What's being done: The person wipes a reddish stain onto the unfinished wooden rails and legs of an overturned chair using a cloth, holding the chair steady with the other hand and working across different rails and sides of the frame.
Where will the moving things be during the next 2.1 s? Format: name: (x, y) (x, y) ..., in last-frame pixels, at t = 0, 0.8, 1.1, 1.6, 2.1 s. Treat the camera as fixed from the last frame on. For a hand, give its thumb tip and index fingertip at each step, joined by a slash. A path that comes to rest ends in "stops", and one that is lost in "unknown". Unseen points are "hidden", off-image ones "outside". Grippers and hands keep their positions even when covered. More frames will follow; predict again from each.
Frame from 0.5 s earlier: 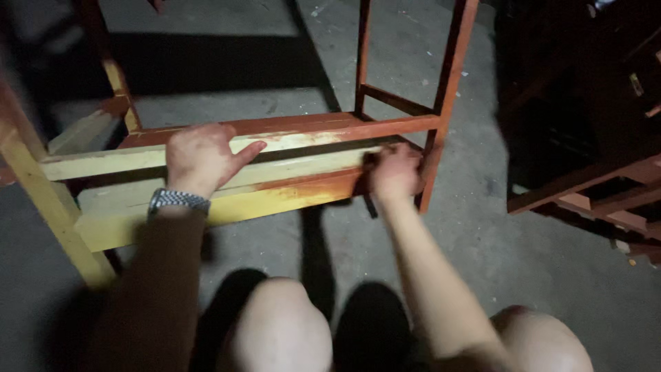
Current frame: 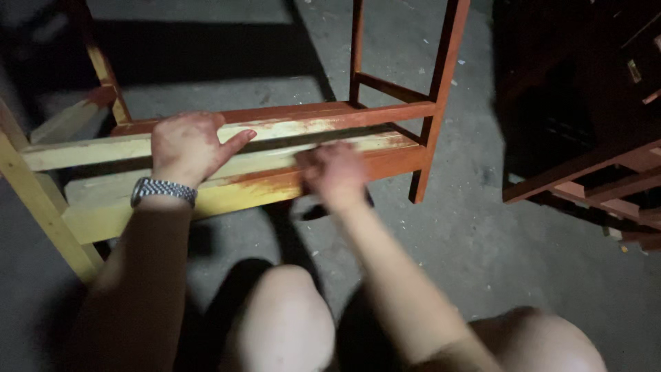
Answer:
reddish-brown stained cloth: (310, 178) (327, 155) (308, 152) (384, 102) (312, 132)
left hand: (253, 137)/(216, 130) (232, 111)/(217, 131) (239, 115)/(222, 130) (242, 121)/(218, 138) (239, 122)/(220, 134)
right hand: (303, 170)/(314, 147) (340, 127)/(348, 114) (263, 130)/(271, 98) (377, 115)/(392, 94) (313, 123)/(319, 101)

